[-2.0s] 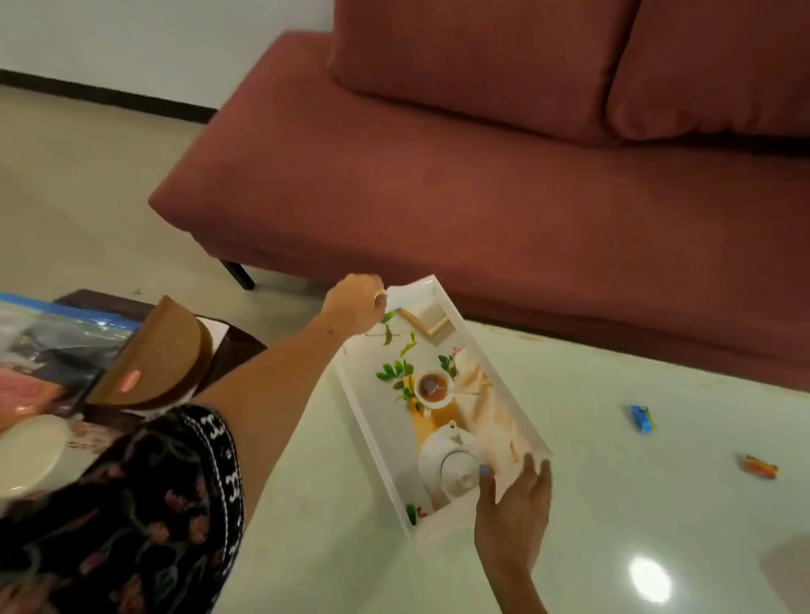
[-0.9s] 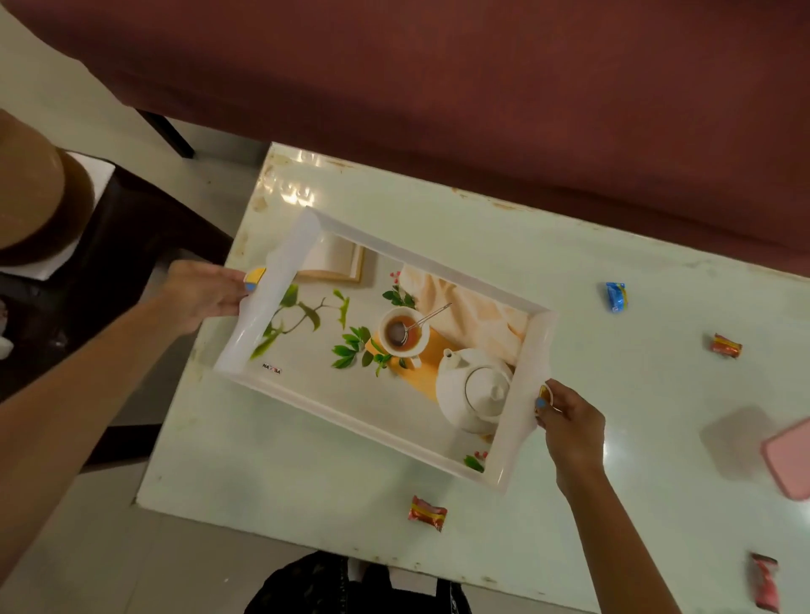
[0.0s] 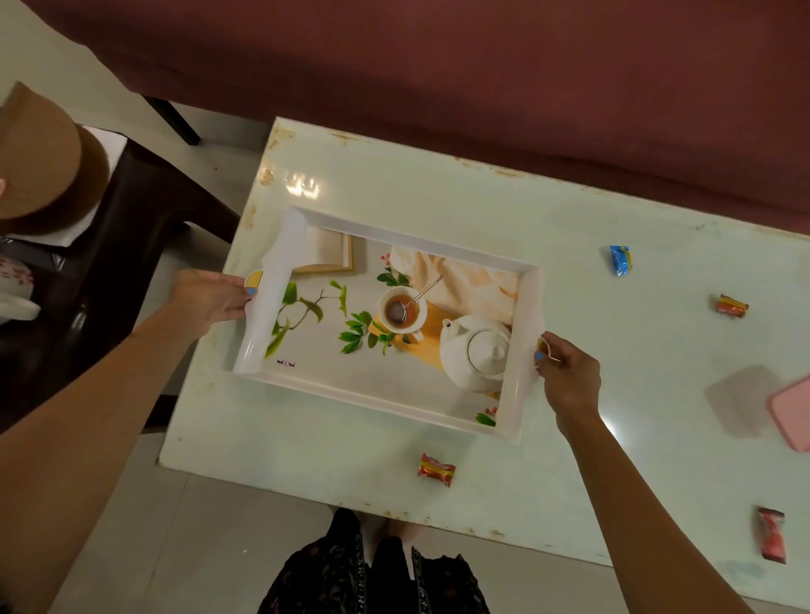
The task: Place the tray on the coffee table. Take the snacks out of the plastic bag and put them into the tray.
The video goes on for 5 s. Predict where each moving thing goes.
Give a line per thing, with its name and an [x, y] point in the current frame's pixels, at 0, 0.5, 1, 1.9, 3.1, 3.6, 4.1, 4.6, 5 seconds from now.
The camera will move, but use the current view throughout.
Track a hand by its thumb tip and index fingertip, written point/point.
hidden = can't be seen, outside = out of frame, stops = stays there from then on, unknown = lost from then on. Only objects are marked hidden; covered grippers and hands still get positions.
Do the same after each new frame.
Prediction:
white printed serving tray: [391, 323] [399, 330] [410, 329] stops
clear zip bag with blue seal: outside outside outside outside outside [417, 286] [354, 352] [354, 369] [363, 375]
black and orange snack packet: outside outside outside outside outside [414, 387] [297, 483] [308, 504] [296, 430]
green snack packet: hidden outside outside outside hidden outside [180, 193] [334, 368] [352, 380]
left hand: [258, 288]/[244, 287] [233, 329]/[199, 313] outside outside unknown
right hand: [539, 358]/[542, 334] [515, 311]/[552, 288] outside/[29, 97] outside unknown

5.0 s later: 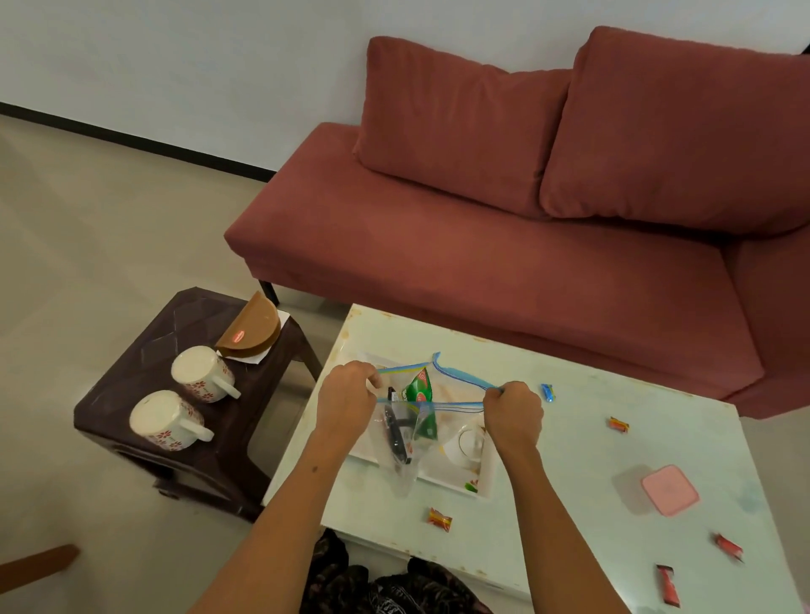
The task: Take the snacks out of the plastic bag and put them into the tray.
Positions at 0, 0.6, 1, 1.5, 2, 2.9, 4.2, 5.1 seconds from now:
clear zip bag with blue seal: [415, 418] [427, 396] [436, 443] [408, 429] [412, 412] [431, 432] [429, 441] [425, 397]
black and orange snack packet: [396, 428] [402, 423] [403, 418] [405, 412] [527, 379] [503, 464] stops
green snack packet: [421, 403] [423, 388] [419, 414] [406, 413] [393, 412] [409, 436] [435, 407] [481, 404]
left hand: [366, 385]/[376, 382] [398, 389]/[398, 356] [386, 411]/[397, 377] [374, 404]/[380, 369] [363, 397]/[364, 363] [382, 420]/[386, 387] [388, 422]/[395, 382] [369, 410]/[375, 378]
right hand: [498, 393]/[497, 407] [454, 388]/[456, 382] [397, 431]/[397, 439] [423, 388]/[429, 404] [559, 364]/[561, 357] [535, 468]/[534, 475] [449, 402]/[446, 398] [499, 404]/[493, 398]

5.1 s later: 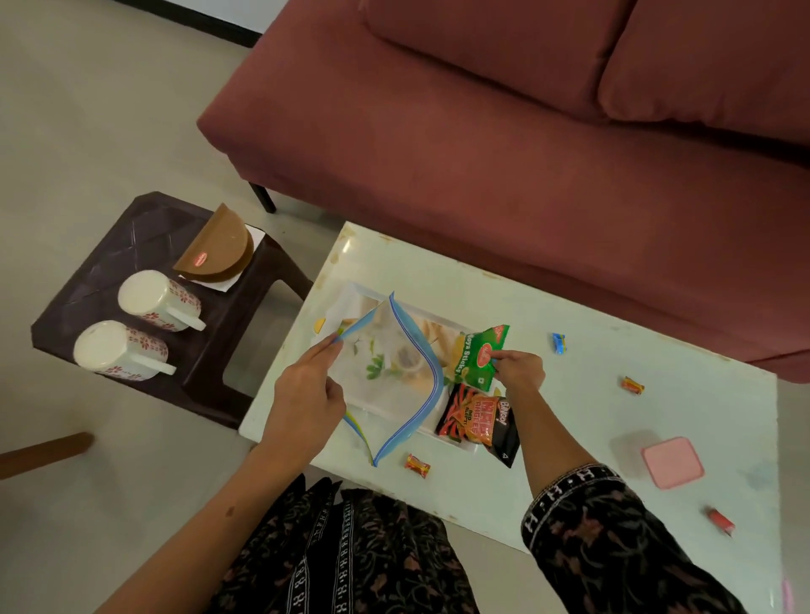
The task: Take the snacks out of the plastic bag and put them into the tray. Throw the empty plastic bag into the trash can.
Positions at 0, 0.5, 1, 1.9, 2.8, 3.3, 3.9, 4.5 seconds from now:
clear zip bag with blue seal: [390, 377] [384, 389] [443, 433] [412, 548] outside outside outside [797, 592]
green snack packet: [477, 357] [496, 370] [494, 362] stops
left hand: [325, 379]/[337, 338] [328, 384]/[340, 341] [343, 401]/[381, 385] [466, 542]/[374, 456] outside outside outside [798, 600]/[809, 581]
right hand: [497, 363]/[492, 355] [535, 388]/[535, 377] unknown

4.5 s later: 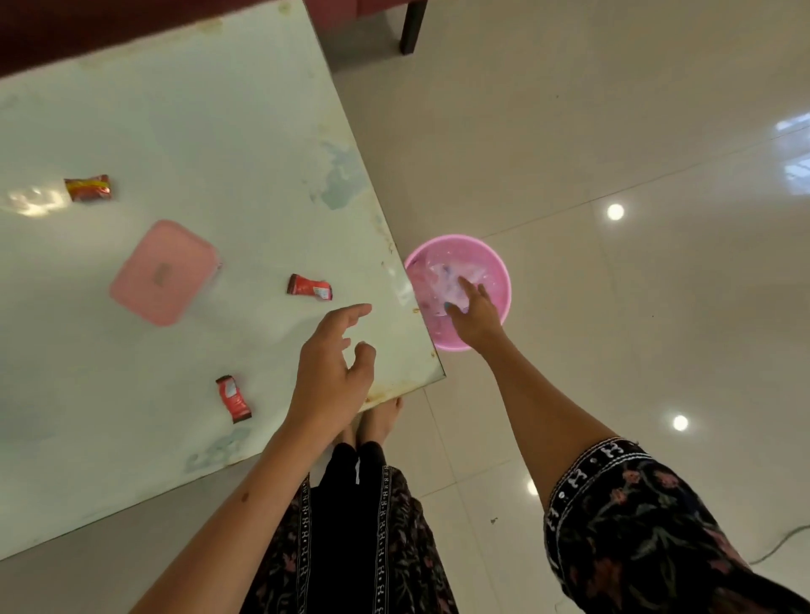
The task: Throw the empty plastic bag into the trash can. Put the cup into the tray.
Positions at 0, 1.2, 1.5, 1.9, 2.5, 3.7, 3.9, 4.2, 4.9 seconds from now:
clear zip bag with blue seal: [445, 289] [453, 323] [454, 332] [454, 332] hidden hidden hidden hidden hidden

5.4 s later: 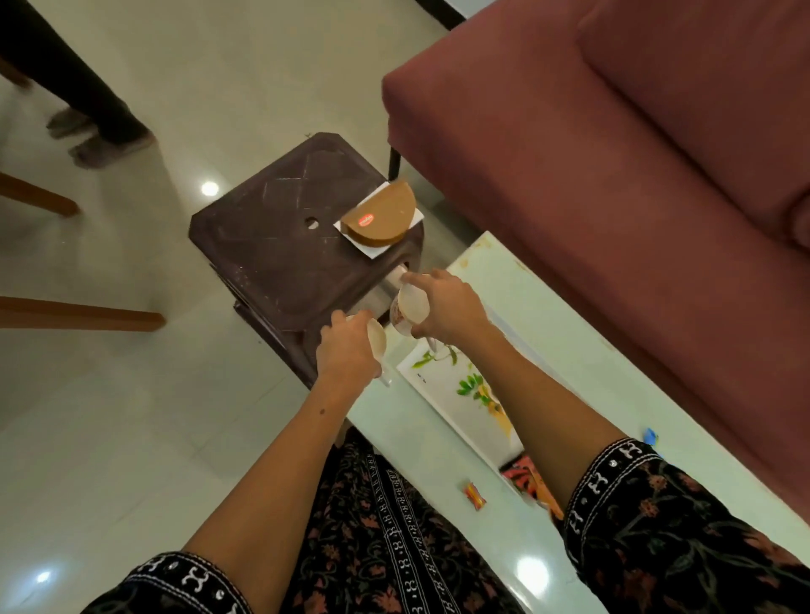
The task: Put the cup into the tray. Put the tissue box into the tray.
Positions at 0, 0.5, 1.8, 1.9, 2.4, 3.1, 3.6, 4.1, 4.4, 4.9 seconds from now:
white floral mug: [371, 342] [483, 413] [507, 422] stops
white floral mug: [411, 308] [521, 387] [523, 392] [527, 390] stops
brown semicircular tissue holder: [380, 214] [380, 214] [380, 214] [380, 214] [380, 214] [380, 214] [384, 207] [384, 194] [393, 202] [448, 284]
left hand: [379, 371]/[370, 319] [496, 447]/[490, 391] [517, 449]/[504, 390] [516, 447]/[497, 386] [459, 369]/[440, 349] [358, 232]/[349, 218] [356, 211]/[354, 200] [361, 211]/[360, 189] [374, 215]/[372, 203] [440, 288]/[438, 289]
right hand: [410, 335]/[403, 279] [531, 419]/[519, 364] [533, 415]/[522, 367] [539, 416]/[530, 364] [535, 366]/[539, 342] [399, 239]/[410, 238] [383, 222]/[399, 234] [381, 199]/[384, 199] [392, 189]/[393, 190] [452, 288]/[459, 289]

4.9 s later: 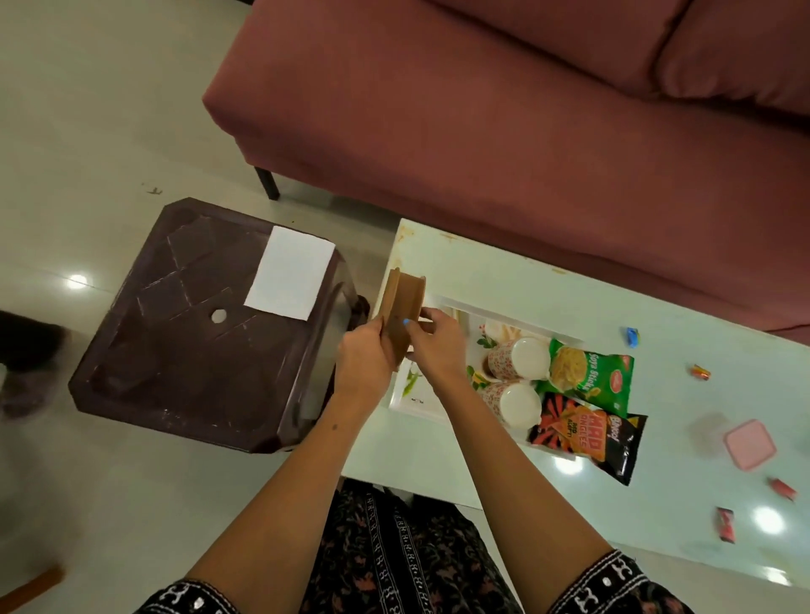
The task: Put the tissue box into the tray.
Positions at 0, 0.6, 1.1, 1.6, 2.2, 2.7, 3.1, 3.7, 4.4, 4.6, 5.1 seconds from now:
brown semicircular tissue holder: [402, 314] [449, 357] [443, 360] stops
white paper tissues: [290, 272] [290, 272] [290, 272] [290, 272] [299, 274] [309, 279] [374, 305] [460, 354] [445, 362] stops
left hand: [400, 329]/[396, 327] [444, 374]/[443, 365] [440, 382]/[438, 370] [336, 346]/[330, 334] [272, 282]/[254, 272] [293, 294]/[281, 294] [346, 328]/[346, 323] [446, 379]/[451, 367] [432, 393]/[429, 391] [427, 396]/[425, 393] [421, 410]/[407, 395]
right hand: [411, 322]/[417, 314] [458, 372]/[455, 358] [452, 379]/[457, 361] [404, 326]/[411, 319] [303, 289]/[323, 287] [306, 301]/[327, 300] [351, 338]/[371, 324] [460, 384]/[459, 377] [448, 398]/[450, 400] [452, 401]/[448, 403] [468, 409]/[473, 406]

